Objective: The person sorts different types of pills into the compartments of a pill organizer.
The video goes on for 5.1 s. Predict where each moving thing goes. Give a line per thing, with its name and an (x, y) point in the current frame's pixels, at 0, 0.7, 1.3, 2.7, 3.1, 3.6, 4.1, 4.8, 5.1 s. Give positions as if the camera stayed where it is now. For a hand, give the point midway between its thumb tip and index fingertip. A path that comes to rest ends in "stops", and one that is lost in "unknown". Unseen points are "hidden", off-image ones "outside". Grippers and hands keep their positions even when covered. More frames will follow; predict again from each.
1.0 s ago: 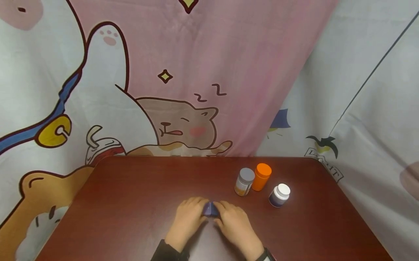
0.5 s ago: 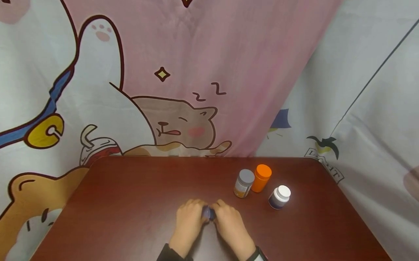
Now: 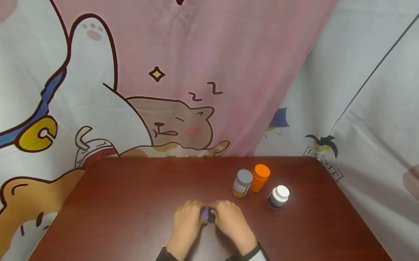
white pill bottle with dark blue label: (278, 198) (278, 198) (278, 198) (221, 235) (220, 238) (218, 241) stops
white bottle cap: (282, 191) (282, 191) (282, 191) (223, 229) (223, 234) (219, 242) (219, 237) stops
left hand: (204, 217) (204, 218) (204, 216) (225, 236) (227, 243) (224, 246) (222, 247) stops
right hand: (209, 213) (210, 200) (265, 204) (216, 234) (215, 239) (212, 249) (214, 242) (212, 250) (212, 247)

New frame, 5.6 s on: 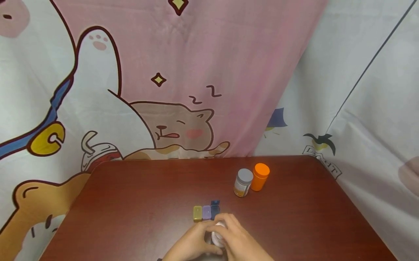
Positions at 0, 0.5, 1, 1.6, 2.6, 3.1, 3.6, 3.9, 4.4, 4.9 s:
white pill bottle with dark blue label: (218, 238) (220, 238) (220, 238) (220, 238) (233, 217) (229, 208) (227, 208) stops
white bottle cap: (220, 231) (258, 224) (272, 229) (275, 232) stops
left hand: (224, 242) (210, 231) (198, 210) (204, 213) stops
right hand: (211, 240) (254, 227) (268, 230) (263, 232) (232, 222) (229, 210) (227, 210) stops

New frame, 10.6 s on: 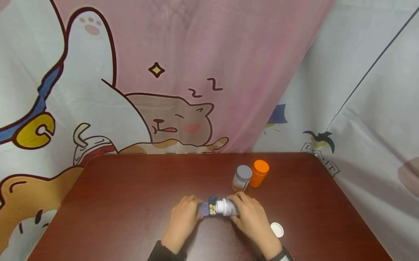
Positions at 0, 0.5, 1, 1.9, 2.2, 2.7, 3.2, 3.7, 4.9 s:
white pill bottle with dark blue label: (228, 207) (226, 207) (228, 223) (221, 238) stops
white bottle cap: (277, 230) (277, 230) (277, 230) (275, 231) (275, 231) (249, 217) (227, 233) stops
left hand: (201, 213) (200, 213) (204, 214) (226, 246) (226, 243) (224, 244) (224, 245) (224, 245) (224, 241)
right hand: (229, 210) (226, 212) (223, 227) (257, 234) (272, 239) (245, 220) (227, 243) (222, 239) (219, 237)

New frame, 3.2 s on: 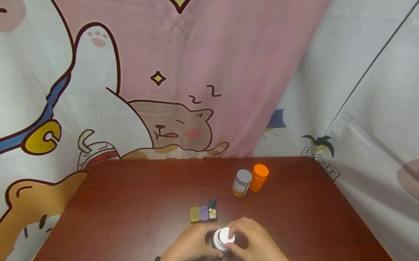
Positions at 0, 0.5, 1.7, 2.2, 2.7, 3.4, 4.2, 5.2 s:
right hand: (227, 245) (221, 241) (219, 239) (217, 241) (223, 236) (217, 239) (219, 239) (214, 243)

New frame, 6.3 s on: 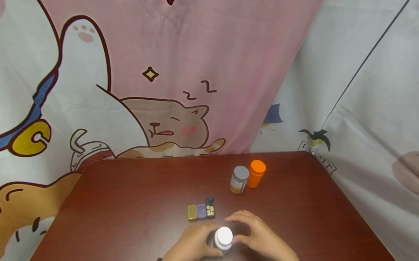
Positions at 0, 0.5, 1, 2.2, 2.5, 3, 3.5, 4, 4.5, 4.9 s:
white pill bottle with dark blue label: (223, 241) (222, 241) (222, 240) (283, 203) (292, 203) stops
white bottle cap: (225, 235) (225, 236) (223, 235) (289, 196) (298, 196) (300, 195) stops
left hand: (224, 246) (225, 245) (225, 244) (204, 217) (199, 214) (194, 214) stops
right hand: (227, 234) (218, 243) (218, 242) (285, 196) (296, 196) (300, 195) (300, 196) (286, 194) (230, 210) (211, 210)

